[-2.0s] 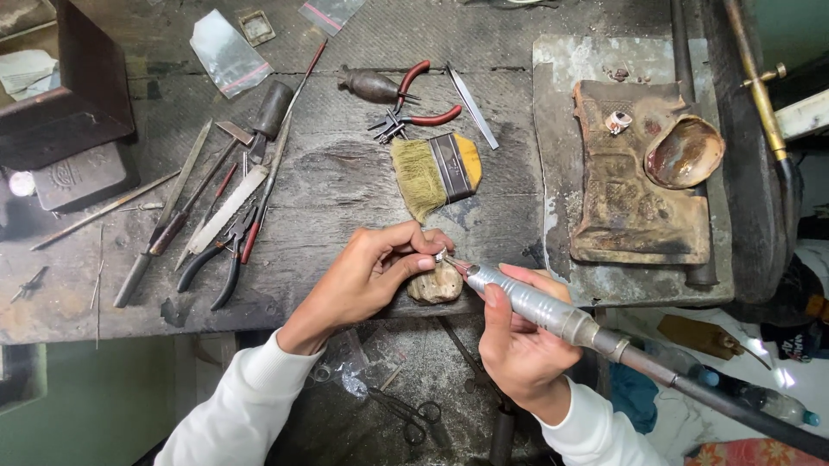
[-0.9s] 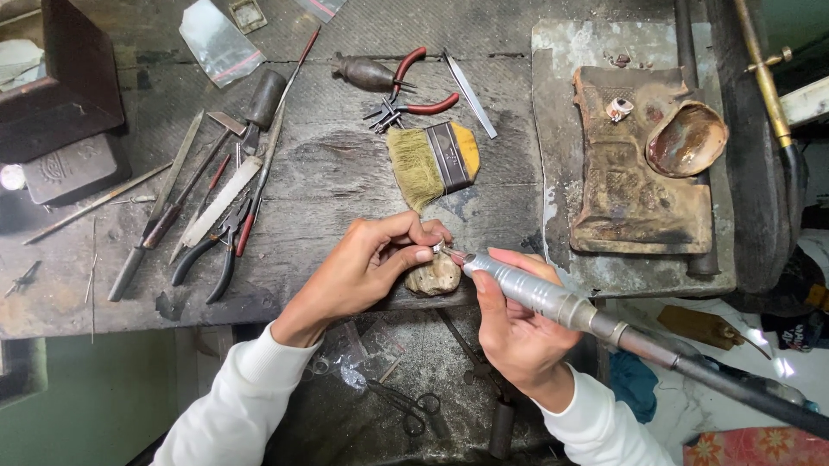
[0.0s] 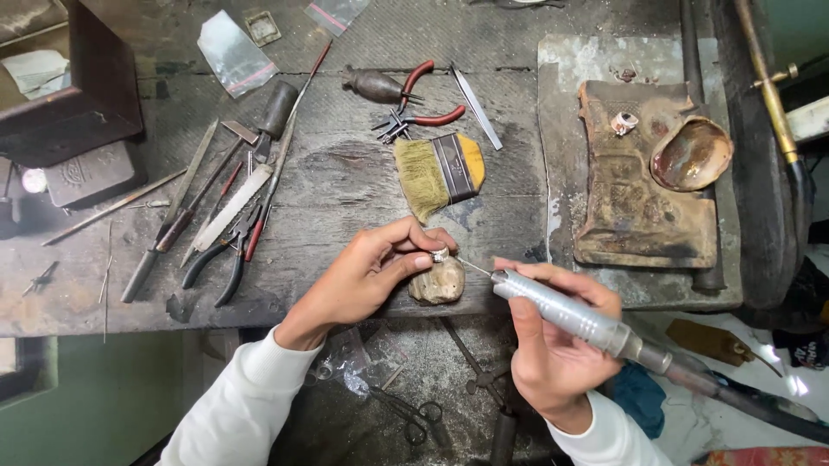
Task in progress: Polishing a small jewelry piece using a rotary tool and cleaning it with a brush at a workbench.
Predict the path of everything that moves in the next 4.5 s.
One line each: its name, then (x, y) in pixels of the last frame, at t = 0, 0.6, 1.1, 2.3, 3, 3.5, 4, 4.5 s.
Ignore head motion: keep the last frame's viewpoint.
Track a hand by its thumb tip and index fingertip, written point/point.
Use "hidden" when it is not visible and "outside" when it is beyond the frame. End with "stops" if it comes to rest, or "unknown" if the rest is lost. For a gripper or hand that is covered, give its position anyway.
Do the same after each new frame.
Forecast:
silver rotary tool handpiece: (565, 313) (545, 308) (537, 306) (532, 306) (574, 306) (580, 305) (561, 309) (538, 329)
small silver ring: (440, 255) (442, 254) (442, 253) (442, 256) (443, 254) (408, 245) stops
flat white sharpening stone: (233, 208) (233, 208) (233, 208) (233, 208) (233, 208) (233, 208) (236, 188) (410, 293)
left hand: (431, 257)/(427, 261) (435, 262)/(429, 264) (433, 259)/(423, 263) (435, 256)/(420, 264) (432, 257)/(434, 259) (396, 283)/(408, 260) (232, 199)/(223, 187) (397, 305)/(413, 299)
right hand: (518, 299)/(558, 281) (525, 306)/(568, 306) (515, 303)/(559, 301) (491, 287)/(519, 282) (552, 296)/(589, 291) (559, 296)/(591, 291) (543, 307)/(569, 295) (523, 335)/(544, 315)

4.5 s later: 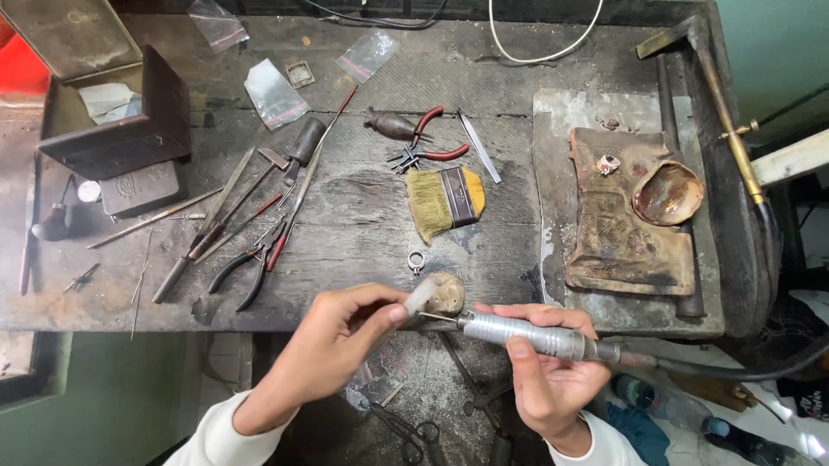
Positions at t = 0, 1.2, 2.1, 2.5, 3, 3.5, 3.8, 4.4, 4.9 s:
silver rotary tool handpiece: (528, 337) (548, 322) (535, 317) (529, 311) (530, 311) (532, 312) (536, 309) (535, 315) (555, 315)
small silver ring: (416, 260) (446, 273) stops
flat white sharpening stone: (417, 300) (247, 210) stops
left hand: (405, 311)/(419, 309) (441, 283)/(450, 266) (442, 276)/(432, 279) (444, 275)/(427, 280) (444, 274)/(428, 280) (444, 276)/(428, 281) (443, 276)/(431, 280) (441, 272)/(435, 278) (440, 269)/(443, 271)
right hand: (515, 341)/(534, 324) (530, 315)/(558, 313) (513, 307)/(541, 306) (495, 301)/(521, 292) (489, 297)/(510, 288) (487, 296)/(509, 290) (492, 294)/(516, 285) (500, 303)/(538, 301) (527, 303)/(575, 301)

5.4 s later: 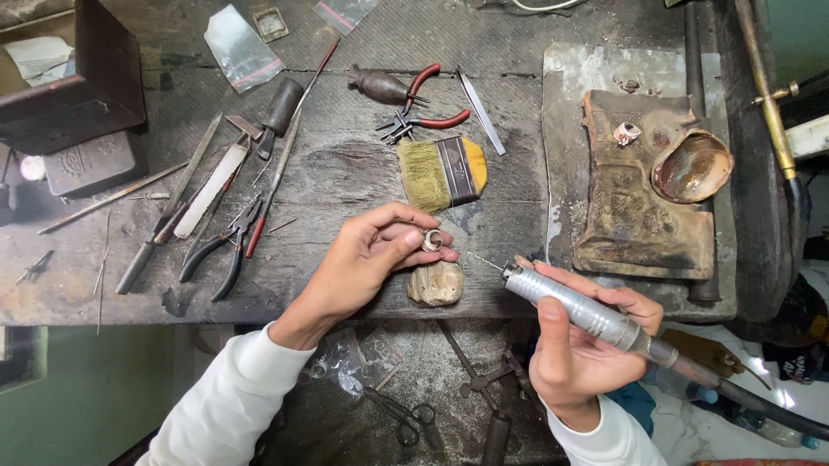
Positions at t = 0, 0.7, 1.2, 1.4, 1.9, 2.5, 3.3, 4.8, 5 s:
silver rotary tool handpiece: (575, 308) (559, 295) (550, 301) (544, 303) (541, 310) (544, 303) (564, 291) (545, 298) (544, 298)
small silver ring: (433, 239) (439, 252) stops
left hand: (419, 235)/(433, 230) (432, 254)/(447, 244) (433, 262)/(437, 262) (435, 261)/(435, 263) (434, 262)/(432, 266) (436, 263)/(425, 267) (434, 258)/(452, 250) (436, 263)/(435, 261) (436, 263)/(435, 261)
right hand: (550, 300)/(604, 296) (539, 291)/(579, 283) (531, 295)/(572, 292) (522, 295)/(565, 295) (496, 296)/(525, 284) (500, 292)/(530, 281) (553, 289)/(597, 284) (527, 290)/(584, 289) (530, 291)/(582, 289)

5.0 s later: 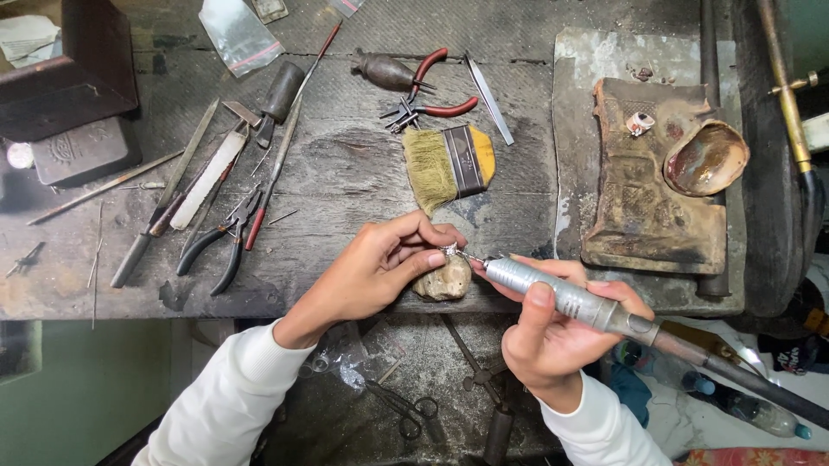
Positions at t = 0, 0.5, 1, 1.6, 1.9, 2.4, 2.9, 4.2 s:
silver rotary tool handpiece: (557, 294) (553, 293) (549, 294) (551, 293) (551, 293) (552, 290) (587, 296) (580, 298)
left hand: (443, 257)/(442, 254) (443, 255)/(440, 255) (445, 257)/(440, 257) (445, 256)/(438, 258) (445, 256)/(438, 258) (445, 256)/(437, 258) (441, 254)/(443, 254) (445, 235)/(469, 238)
right hand: (542, 287)/(597, 286) (514, 275)/(539, 264) (509, 275)/(522, 260) (503, 275)/(519, 259) (498, 273)/(515, 259) (496, 271)/(512, 259) (541, 276)/(557, 258) (545, 285)/(592, 282)

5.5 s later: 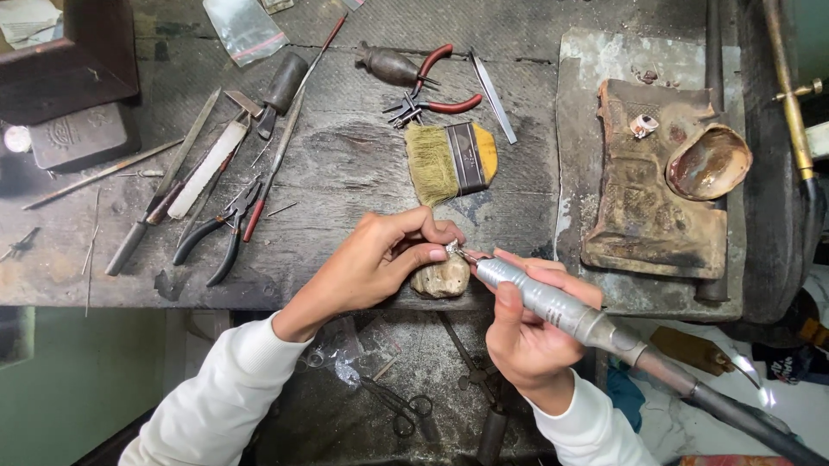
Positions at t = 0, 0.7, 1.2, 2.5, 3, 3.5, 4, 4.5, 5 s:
silver rotary tool handpiece: (547, 303) (544, 297) (551, 289) (598, 295) (596, 293) (596, 298) (585, 301) (562, 310) (530, 339)
small silver ring: (452, 247) (452, 249) (453, 249) (453, 243) (455, 241) (430, 241) (406, 241) stops
flat white sharpening stone: (207, 170) (207, 170) (207, 170) (207, 170) (207, 170) (207, 170) (207, 170) (234, 166) (400, 296)
left hand: (447, 249)/(432, 253) (446, 249)/(434, 253) (448, 249)/(429, 253) (444, 237)/(463, 238) (453, 231)/(477, 237) (397, 261)/(412, 243) (322, 267)/(315, 251) (209, 191)/(198, 163) (373, 313)/(398, 289)
right hand: (506, 287)/(540, 275) (488, 266)/(520, 262) (487, 266)/(515, 255) (554, 276)/(606, 273) (556, 277)/(607, 271) (554, 282)/(603, 277) (544, 288)/(592, 283) (520, 305)/(563, 294) (484, 340)/(525, 322)

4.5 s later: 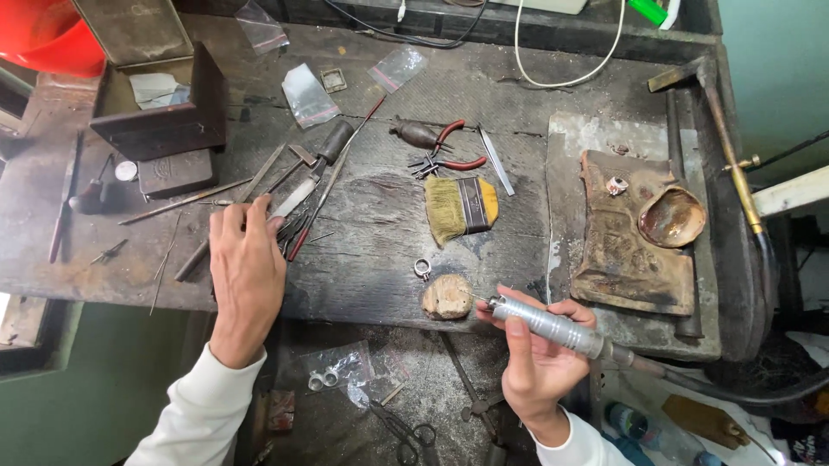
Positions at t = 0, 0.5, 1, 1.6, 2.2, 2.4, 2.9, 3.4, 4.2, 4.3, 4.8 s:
silver rotary tool handpiece: (549, 325) (523, 348) (539, 340) (560, 326) (569, 311) (561, 304) (548, 308) (544, 310) stops
small silver ring: (422, 268) (422, 268) (422, 268) (422, 268) (453, 273) (457, 274) stops
flat white sharpening stone: (290, 202) (415, 308) (390, 273) (280, 204) stops
left hand: (270, 219)/(265, 197) (392, 322)/(414, 305) (370, 294)/(381, 273) (309, 229)/(297, 212) (449, 277)/(459, 255) (452, 276)/(466, 261) (455, 272)/(470, 267) (455, 276)/(453, 276) stops
right hand: (515, 320)/(550, 313) (485, 347)/(519, 335) (502, 340)/(540, 330) (526, 320)/(565, 311) (530, 303)/(589, 292) (525, 300)/(596, 288) (537, 313)/(576, 309) (531, 309)/(568, 307) (508, 294)/(538, 281) (506, 296)/(536, 283) (503, 294)/(524, 281)

